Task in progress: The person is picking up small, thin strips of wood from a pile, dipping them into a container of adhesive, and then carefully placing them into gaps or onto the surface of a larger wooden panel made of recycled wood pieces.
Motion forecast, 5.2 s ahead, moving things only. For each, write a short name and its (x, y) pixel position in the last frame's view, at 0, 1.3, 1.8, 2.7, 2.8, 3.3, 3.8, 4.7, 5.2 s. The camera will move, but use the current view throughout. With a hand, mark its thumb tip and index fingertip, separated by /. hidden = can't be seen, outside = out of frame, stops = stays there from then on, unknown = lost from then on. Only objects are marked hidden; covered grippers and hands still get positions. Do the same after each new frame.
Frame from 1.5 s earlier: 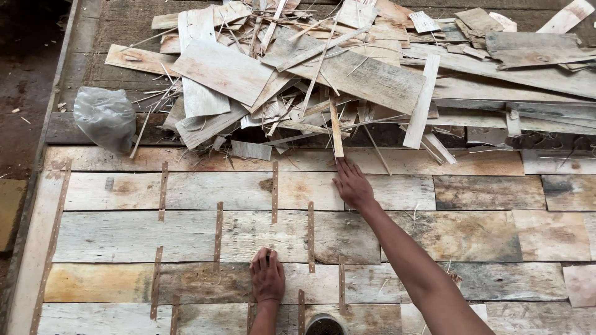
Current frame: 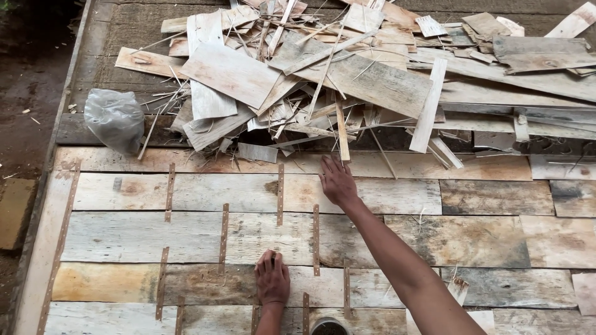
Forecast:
narrow tan wood veneer strip: (342, 130) (342, 130) (342, 130) (356, 124) (361, 125) (338, 126) (336, 128) (343, 120) (336, 127)
right hand: (318, 174)/(321, 157) (330, 182)/(335, 163) (335, 180)/(336, 164) (340, 151)/(341, 144) (342, 146)/(347, 132) (343, 147)/(351, 143) (340, 143)/(337, 122) (341, 121)/(342, 122) (322, 173)/(322, 164)

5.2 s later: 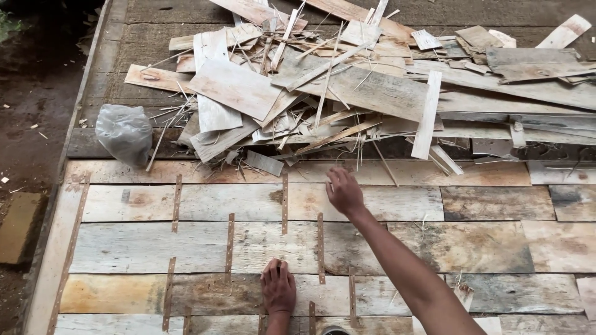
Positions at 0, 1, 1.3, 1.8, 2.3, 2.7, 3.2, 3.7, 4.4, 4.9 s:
small roll of brown paper tape: hidden hidden hidden hidden (283, 283) (290, 331) outside outside outside outside
left hand: (288, 272)/(286, 262) (288, 272)/(286, 263) (288, 271)/(286, 263) (287, 272)/(285, 264) (280, 281)/(287, 272) (281, 326)/(293, 311) outside/(307, 331) outside outside outside
right hand: (326, 182)/(326, 172) (332, 188)/(339, 172) (332, 187)/(341, 172) (329, 220)/(338, 209) (325, 314)/(325, 330) outside outside outside outside outside

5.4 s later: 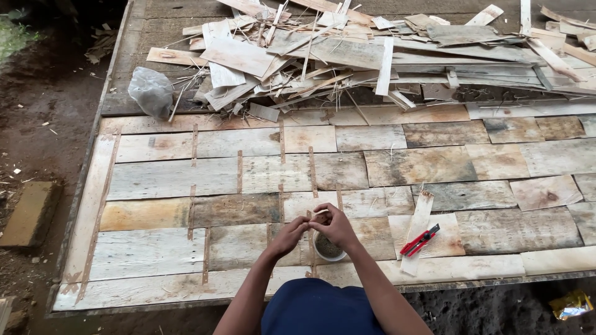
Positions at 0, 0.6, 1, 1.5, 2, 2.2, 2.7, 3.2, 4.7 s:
small roll of brown paper tape: (305, 223) (306, 223) (306, 222) (307, 219) (307, 220) (307, 221) (306, 227) (287, 247) (287, 257)
short piece of brown perforated tape: hidden hidden hidden hidden hidden hidden (329, 212) (329, 242) (334, 242)
left hand: (309, 224)/(315, 223) (312, 225)/(315, 225) (314, 223)/(315, 224) (314, 221)/(316, 219) (314, 221)/(315, 221) (309, 222)/(316, 223) (303, 219)/(314, 221) (288, 239)/(292, 241) (287, 249)/(292, 253)
right hand: (310, 225)/(314, 212) (310, 226)/(315, 209) (310, 226)/(314, 214) (312, 223)/(318, 210) (311, 223)/(318, 213) (311, 223)/(319, 215) (317, 218)/(330, 213) (327, 242)/(328, 237) (341, 240)/(338, 238)

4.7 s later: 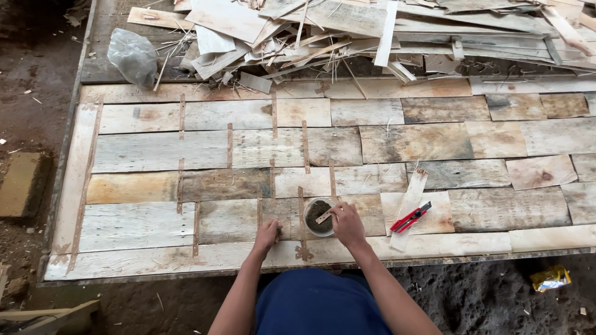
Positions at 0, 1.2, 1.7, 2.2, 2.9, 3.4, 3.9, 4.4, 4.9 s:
small roll of brown paper tape: (277, 231) (275, 213) hidden hidden hidden hidden hidden hidden hidden
short piece of brown perforated tape: (324, 217) (333, 177) (337, 126) (327, 87) (325, 82) (326, 84) (326, 83) (326, 82) hidden
left hand: (277, 223)/(282, 227) (275, 207)/(280, 210) (280, 163)/(277, 157) (279, 154)/(277, 145) stops
right hand: (332, 214)/(329, 213) (342, 177)/(341, 177) (344, 129)/(344, 130) (334, 89)/(335, 91) (327, 83)/(329, 86) (326, 83)/(328, 84) (326, 83)/(327, 83) (325, 83)/(330, 84) (320, 89)/(321, 80)

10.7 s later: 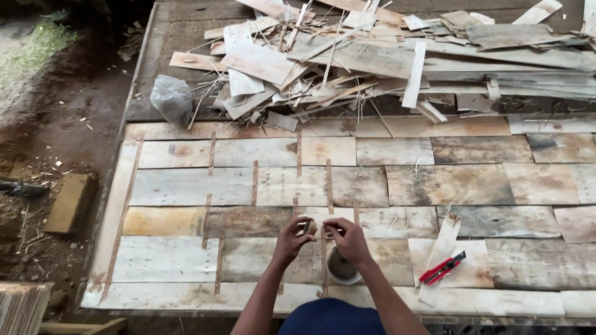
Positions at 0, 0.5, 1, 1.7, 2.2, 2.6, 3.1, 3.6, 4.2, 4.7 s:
small roll of brown paper tape: (308, 227) (310, 248) (315, 248) stops
long strip of brown perforated tape: hidden hidden hidden (327, 242) (332, 241) (337, 239) (331, 245) (338, 239) (350, 233) (352, 238)
left hand: (318, 237)/(311, 217) (324, 253)/(316, 240) (326, 250)/(327, 244) (324, 244)/(324, 250) (320, 246)/(320, 252) (319, 246)/(320, 252) (321, 243)/(323, 249) (325, 245)/(327, 249) stops
right hand: (328, 226)/(323, 224) (318, 251)/(318, 240) (326, 245)/(326, 241) (331, 241)/(332, 237) (343, 236)/(345, 231) (354, 232)/(361, 224) (326, 242)/(327, 247) (328, 238)/(328, 241) (341, 232)/(342, 236) (326, 241)/(329, 242)

